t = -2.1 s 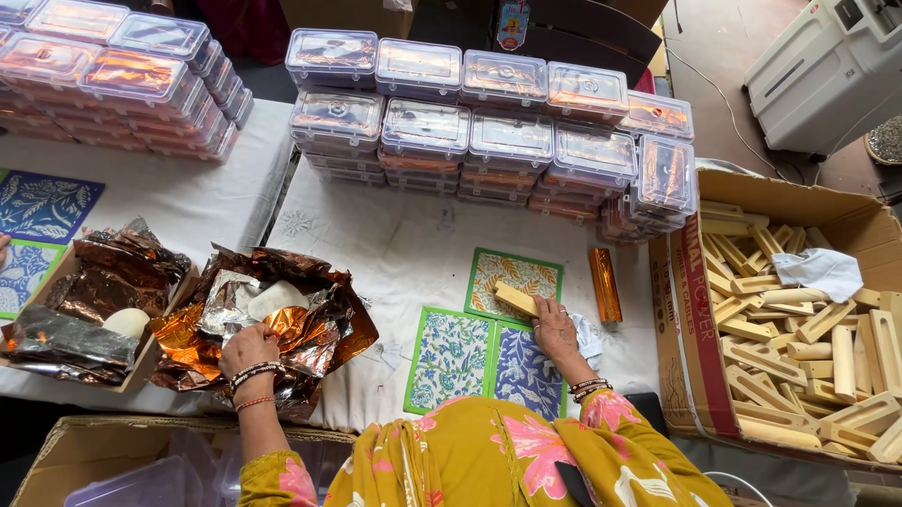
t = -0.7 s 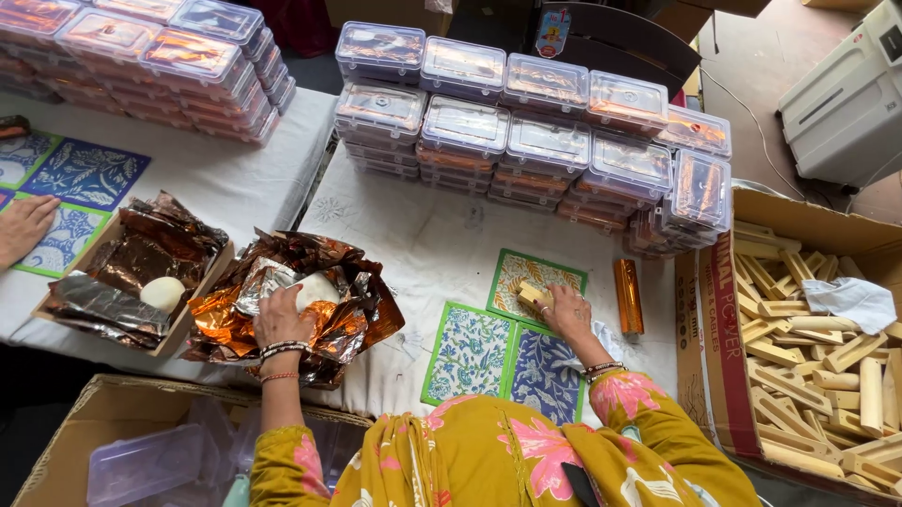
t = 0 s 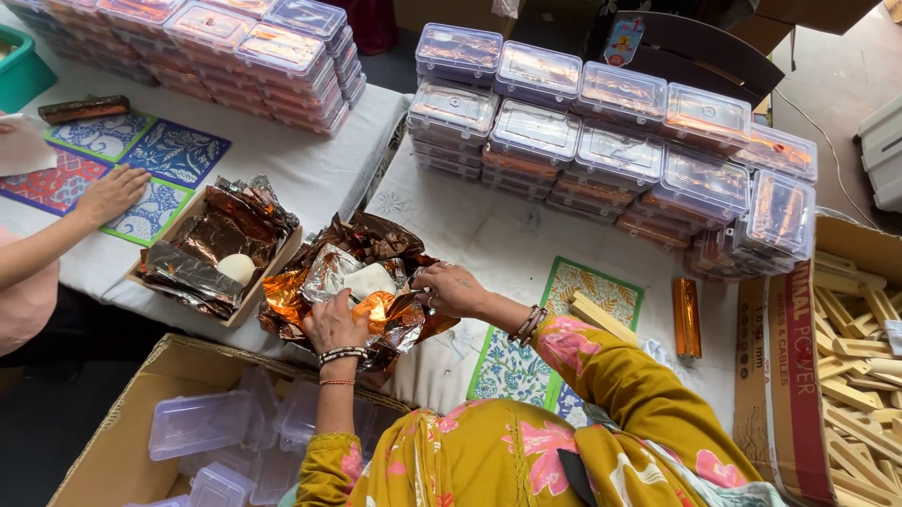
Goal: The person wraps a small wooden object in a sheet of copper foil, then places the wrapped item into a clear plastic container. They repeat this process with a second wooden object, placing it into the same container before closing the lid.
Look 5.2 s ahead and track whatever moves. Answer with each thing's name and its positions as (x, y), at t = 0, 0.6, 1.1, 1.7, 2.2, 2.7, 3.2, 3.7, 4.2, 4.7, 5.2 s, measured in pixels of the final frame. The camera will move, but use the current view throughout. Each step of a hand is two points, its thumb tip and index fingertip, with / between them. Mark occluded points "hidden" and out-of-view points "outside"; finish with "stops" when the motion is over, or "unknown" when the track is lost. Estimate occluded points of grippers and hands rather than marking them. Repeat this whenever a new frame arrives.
small wooden block: (603, 320) (603, 320) (603, 320) (603, 320) (603, 320) (603, 320) (603, 320) (603, 320) (603, 320) (631, 314) (662, 308)
copper foil sheet: (383, 310) (387, 317) (389, 314) (396, 307) (400, 328) (483, 278) (570, 306) (588, 309) (554, 306) (552, 327) (563, 318)
left hand: (364, 315)/(347, 290) (403, 313)/(374, 272) (359, 320)/(368, 284) (366, 308)/(349, 274) (373, 304)/(386, 284) (381, 321)/(376, 287) (460, 294)/(452, 274) (519, 314)/(536, 324) (507, 334)/(504, 326) (504, 339)/(496, 326) (526, 335)/(518, 321)
right hand: (418, 300)/(416, 286) (399, 307)/(392, 301) (416, 313)/(400, 303) (420, 310)/(408, 305) (422, 325)/(407, 320) (553, 259)/(544, 260) (637, 323)/(630, 324) (601, 354)/(597, 344) (571, 366)/(572, 358) (614, 356)/(617, 345) (650, 334)/(672, 327)

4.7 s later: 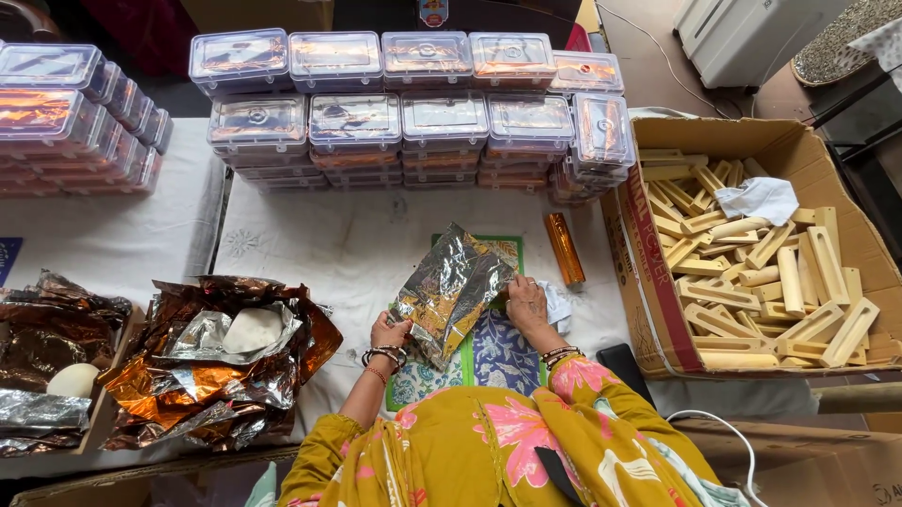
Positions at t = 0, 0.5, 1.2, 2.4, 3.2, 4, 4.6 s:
small wooden block: (515, 259) (533, 240) (463, 286) (467, 300) (473, 305) (466, 307) (463, 305)
copper foil sheet: (451, 293) (459, 280) (484, 271) (482, 263) stops
left hand: (412, 321)/(401, 312) (431, 309)/(420, 299) (462, 335)/(464, 308) (450, 309)/(451, 287) (450, 309)/(461, 277) (448, 313)/(453, 287) (448, 327)/(453, 323)
right hand: (512, 297)/(512, 287) (531, 267)/(548, 253) (480, 307)/(485, 284) (481, 322)/(487, 294) (493, 311)/(490, 304) (486, 326)/(487, 303) (487, 327)/(486, 303)

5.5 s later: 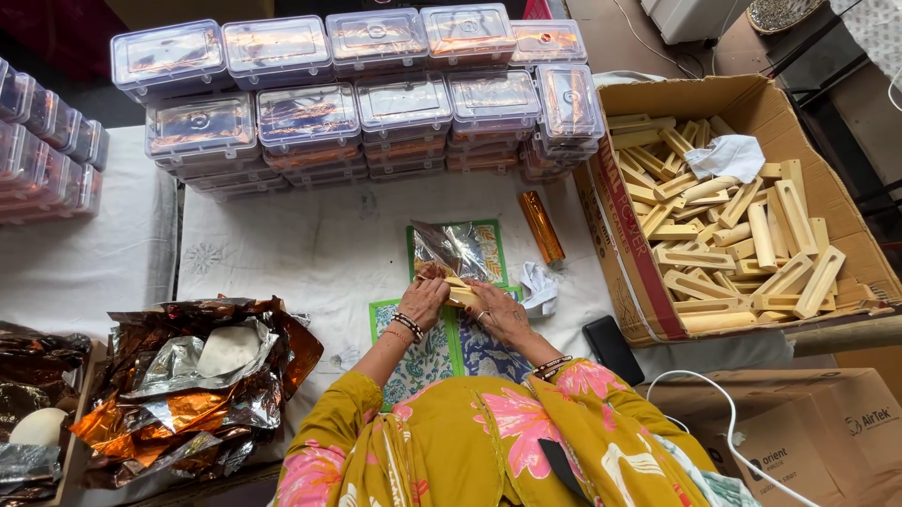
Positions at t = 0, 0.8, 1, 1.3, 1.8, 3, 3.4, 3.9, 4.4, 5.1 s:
left hand: (440, 298)/(444, 291) (432, 288)/(432, 282) (431, 285)/(431, 282) (407, 270)/(416, 265) (421, 290)/(423, 276) (431, 292)/(433, 283) (427, 278)/(426, 276) (440, 297)/(444, 277) (431, 290)/(443, 275) (430, 271)/(429, 266)
right hand: (470, 309)/(472, 287) (476, 303)/(476, 282) (476, 300)/(480, 282) (476, 303)/(481, 282) (475, 304)/(484, 278) (490, 303)/(472, 280) (480, 286)/(473, 276) (479, 281)/(474, 278) (498, 270)/(501, 259) (473, 276)/(469, 264)

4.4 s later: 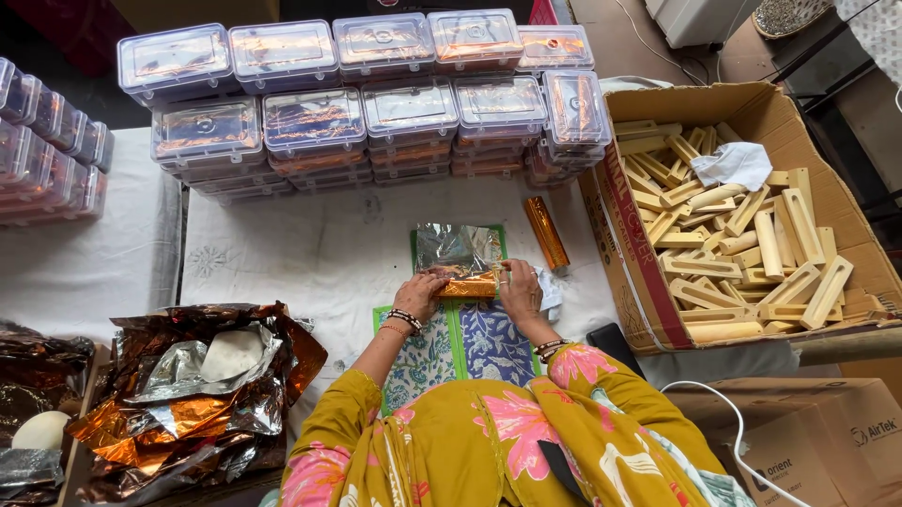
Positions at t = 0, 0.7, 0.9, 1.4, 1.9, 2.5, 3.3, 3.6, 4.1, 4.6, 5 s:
small wooden block: (467, 287) (452, 281) (452, 280) (449, 278) (450, 277) (450, 278) stops
copper foil sheet: (461, 262) (450, 262) (449, 261) (450, 264) (453, 265) (452, 270) (454, 270) (453, 272) (454, 279) stops
left hand: (433, 294)/(446, 279) (433, 276)/(431, 270) (433, 278)/(429, 270) (422, 286)/(423, 263) (426, 271)/(425, 263) (423, 284)/(431, 267) (431, 272)/(430, 268) (422, 282)/(429, 267) (428, 274)/(427, 264) (428, 281)/(432, 266) (433, 275)/(432, 266)
right hand: (500, 275)/(504, 264) (476, 280)/(471, 269) (475, 278)/(469, 267) (474, 283)/(474, 265) (476, 272)/(475, 268) (477, 286)/(476, 270) (476, 271)/(475, 263) (478, 283)/(481, 263) (480, 276)/(481, 268) (480, 284)/(486, 266) (481, 276)/(483, 267)

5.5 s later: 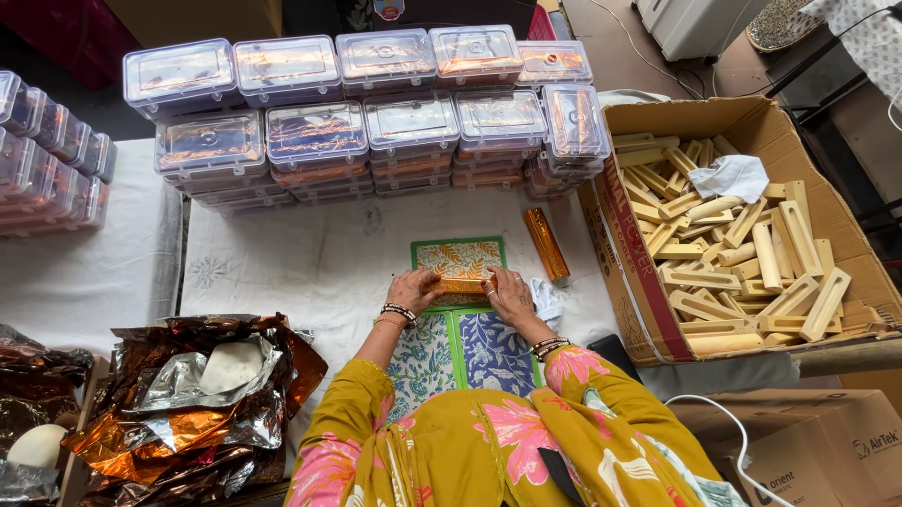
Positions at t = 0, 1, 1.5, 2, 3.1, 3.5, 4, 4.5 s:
small wooden block: (459, 286) (457, 287) (457, 284) (456, 289) (481, 305) (483, 308) (476, 306) (467, 310)
copper foil sheet: (459, 286) (457, 287) (457, 284) (456, 289) (481, 305) (483, 308) (476, 306) (467, 310)
left hand: (440, 292)/(436, 280) (434, 285)/(434, 280) (423, 289)/(434, 279) (433, 298)/(428, 280) (421, 337)/(419, 334) (422, 338)/(420, 334) (417, 347)/(413, 340) outside
right hand: (483, 282)/(489, 267) (485, 283)/(478, 269) (490, 293)/(477, 271) (488, 285)/(478, 277) (510, 305)/(501, 299) (510, 308)/(500, 300) (504, 305)/(495, 299) (496, 310)/(488, 303)

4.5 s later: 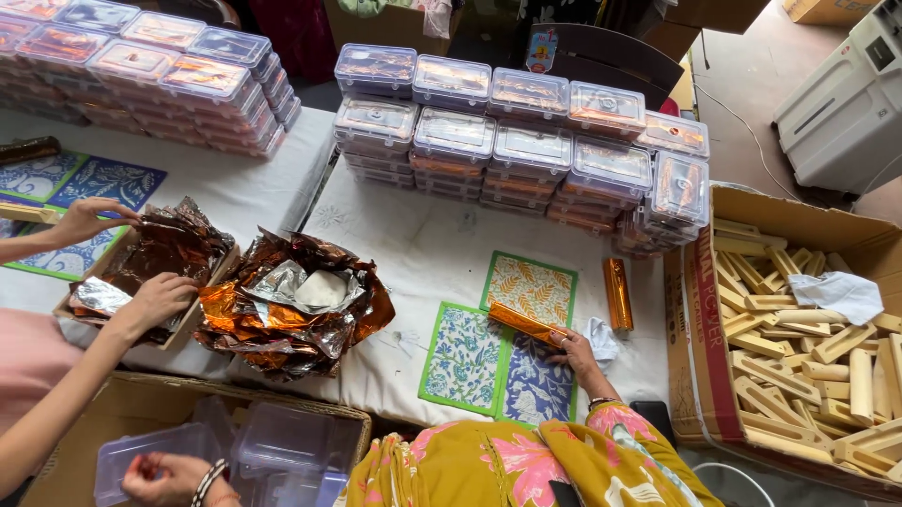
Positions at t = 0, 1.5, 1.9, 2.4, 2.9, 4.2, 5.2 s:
small wooden block: (526, 324) (523, 329) (522, 330) (527, 321) (562, 328) stops
copper foil sheet: (526, 324) (523, 329) (522, 330) (527, 321) (562, 328) stops
clear plastic container: hidden hidden (228, 473) (397, 311) (482, 272) (482, 258) (448, 259)
left hand: (167, 342)/(158, 342) (27, 263)/(53, 219) (73, 245)/(66, 238) (379, 312)/(364, 298) (478, 296)/(464, 267) (479, 275)/(459, 258) (441, 275)/(440, 276)
right hand: (552, 333)/(547, 326) (552, 339)/(549, 332) (551, 338)/(547, 331) (556, 331)/(551, 325) (590, 344)/(584, 340) stops

